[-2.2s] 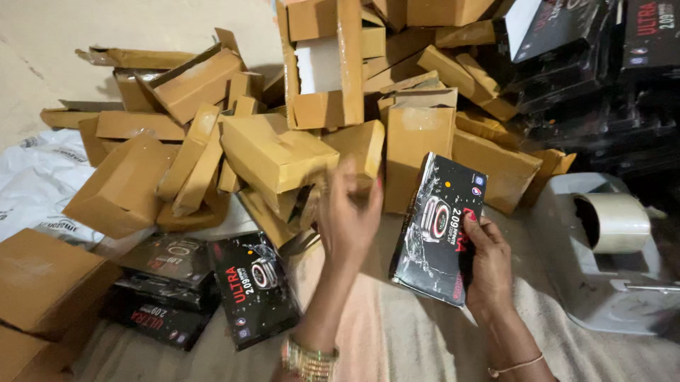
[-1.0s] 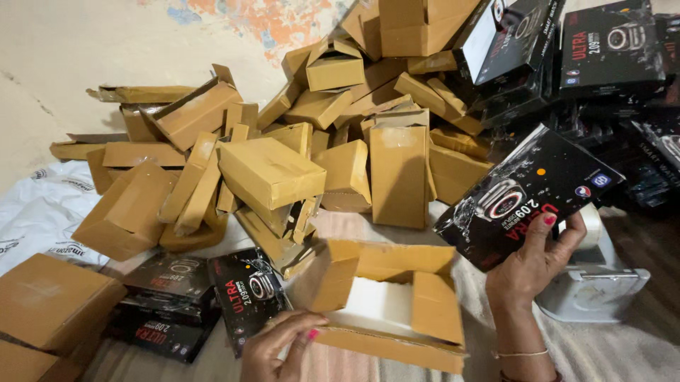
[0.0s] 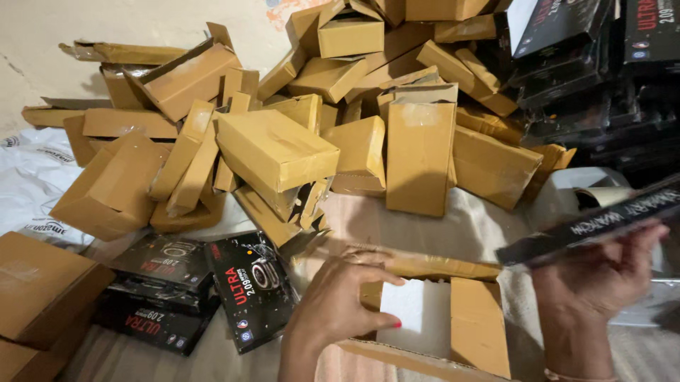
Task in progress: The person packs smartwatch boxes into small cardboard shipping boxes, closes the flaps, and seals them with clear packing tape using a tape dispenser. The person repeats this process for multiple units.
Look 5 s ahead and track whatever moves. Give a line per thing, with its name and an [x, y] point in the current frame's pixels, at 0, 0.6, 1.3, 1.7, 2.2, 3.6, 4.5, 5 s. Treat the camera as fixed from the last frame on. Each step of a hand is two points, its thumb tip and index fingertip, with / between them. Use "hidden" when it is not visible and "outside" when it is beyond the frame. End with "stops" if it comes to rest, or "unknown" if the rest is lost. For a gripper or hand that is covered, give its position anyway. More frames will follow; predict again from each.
black ULTRA smartwatch box: [595, 225] [498, 247] [433, 296] [445, 298] [422, 313] [416, 320] [421, 317] [398, 306]
left hand: [396, 326]/[397, 283] [366, 311]/[387, 267] [365, 329]/[379, 276] [365, 348]/[372, 257] [375, 333]/[375, 250] [364, 332]/[358, 251] [336, 283]/[342, 238] [487, 327]/[480, 283]
right hand: [660, 234]/[623, 216] [518, 234]/[508, 218] [458, 265]/[442, 249] [474, 271]/[451, 247] [442, 292]/[430, 264] [447, 319]/[439, 299] [499, 293]/[517, 257] [506, 277]/[503, 228]

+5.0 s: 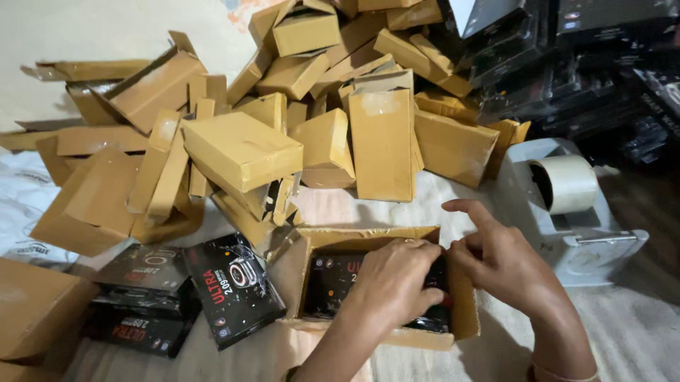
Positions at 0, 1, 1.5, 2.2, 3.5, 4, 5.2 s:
black ULTRA smartwatch box: [356, 289] [379, 288] [375, 289] [376, 288] hidden hidden hidden
small brown cardboard shipping box: [377, 286] [380, 283] [378, 283] [376, 290] [355, 294] [363, 279] [369, 276]
left hand: [438, 298]/[431, 258] [431, 267]/[407, 247] [422, 262]/[409, 262] [412, 264]/[407, 256] [322, 295]/[310, 265] [357, 296]/[333, 258] [418, 310]/[377, 255]
right hand: [450, 249]/[447, 202] [465, 248]/[456, 210] [466, 247]/[460, 212] [442, 245]/[447, 230] [412, 340]/[380, 251] [427, 322]/[389, 247] [622, 209]/[613, 200]

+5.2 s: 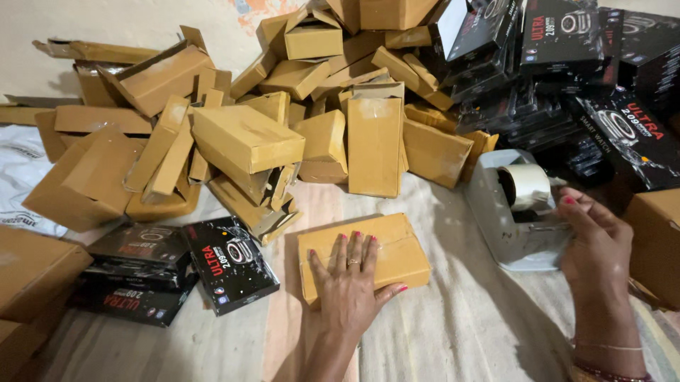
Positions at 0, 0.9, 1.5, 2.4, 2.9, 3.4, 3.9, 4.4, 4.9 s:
left hand: [405, 288]/[372, 240] [406, 285]/[372, 239] [404, 284]/[371, 238] [404, 285]/[371, 237] [398, 287]/[369, 236] [394, 294]/[353, 230] [398, 287]/[351, 231] [396, 291]/[351, 233] [406, 291]/[353, 236]
right hand: [571, 209]/[564, 202] [570, 249]/[580, 258] [569, 256]/[569, 261] [416, 240]/[435, 244] [388, 246]/[411, 214] [403, 224]/[413, 209] [360, 213]/[375, 190] [405, 286]/[412, 243] [544, 216]/[551, 227]

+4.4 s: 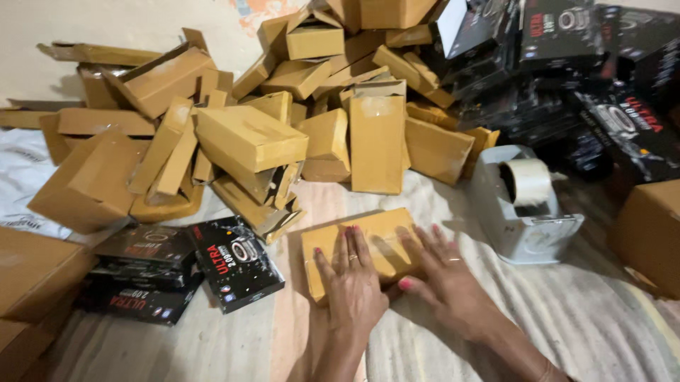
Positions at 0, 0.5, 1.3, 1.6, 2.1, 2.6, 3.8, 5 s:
small brown cardboard shipping box: [363, 253] [368, 254] [365, 255] [365, 251] [357, 257] [354, 255] [366, 253] [378, 262]
left hand: [400, 287]/[355, 229] [410, 286]/[357, 233] [401, 285]/[359, 248] [384, 285]/[353, 251] [314, 260]/[308, 246] [311, 262]/[297, 245] [320, 260]/[296, 231] [327, 269]/[314, 246]
right hand: [410, 281]/[416, 239] [544, 213]/[550, 224] [551, 254]/[560, 255] [557, 253]/[558, 253] [370, 244]/[369, 239] [363, 239]/[389, 169] [456, 209]/[461, 200] [556, 254]/[554, 254]

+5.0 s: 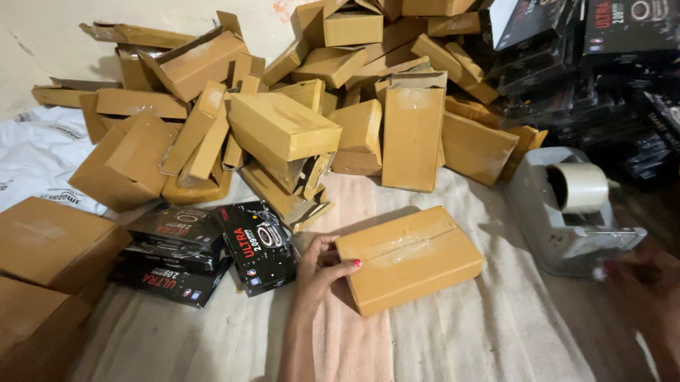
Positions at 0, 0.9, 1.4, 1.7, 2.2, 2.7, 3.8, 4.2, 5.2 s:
small brown cardboard shipping box: [408, 258] [404, 259] [405, 258] [409, 257] [406, 261] [402, 258] [434, 263] [439, 263] [430, 264]
left hand: [355, 263]/[342, 238] [349, 263]/[341, 244] [345, 262]/[339, 242] [347, 263]/[339, 243] [350, 259]/[339, 239] [381, 255]/[337, 228] [420, 244]/[411, 216] [435, 249]/[428, 217] [424, 225]/[415, 204]
right hand: [607, 260]/[605, 260] [362, 269]/[359, 222] [357, 227]/[374, 182] [334, 227]/[346, 193] [428, 202]/[436, 195] [454, 222]/[453, 235] [646, 251]/[645, 258] [633, 273]/[637, 270] [439, 222]/[480, 123]

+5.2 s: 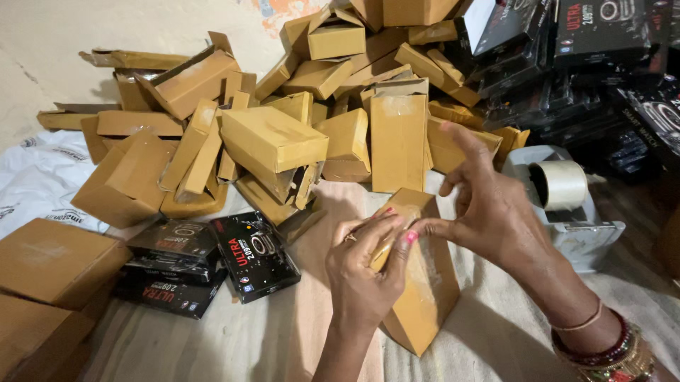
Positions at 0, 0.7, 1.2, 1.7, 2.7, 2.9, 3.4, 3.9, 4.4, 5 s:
small brown cardboard shipping box: [414, 271] [419, 273] [416, 267] [417, 270] [372, 274] [370, 273] [379, 283] [407, 285] [388, 286] [395, 287]
left hand: [406, 232]/[398, 213] [407, 240]/[395, 208] [410, 257]/[395, 221] [401, 242]/[390, 218] [433, 282]/[416, 250] [429, 282]/[406, 263] [408, 276]/[391, 245] [404, 246]/[393, 212] [396, 262]/[388, 224] [402, 258]/[389, 234]
right hand: [425, 229]/[460, 132] [405, 228]/[399, 214] [416, 237]/[411, 215] [436, 229]/[429, 196] [628, 220]/[629, 229] [627, 236]/[620, 244] [634, 280]/[644, 276] [542, 238]/[537, 221] [424, 260]/[406, 242] [422, 264]/[456, 160]

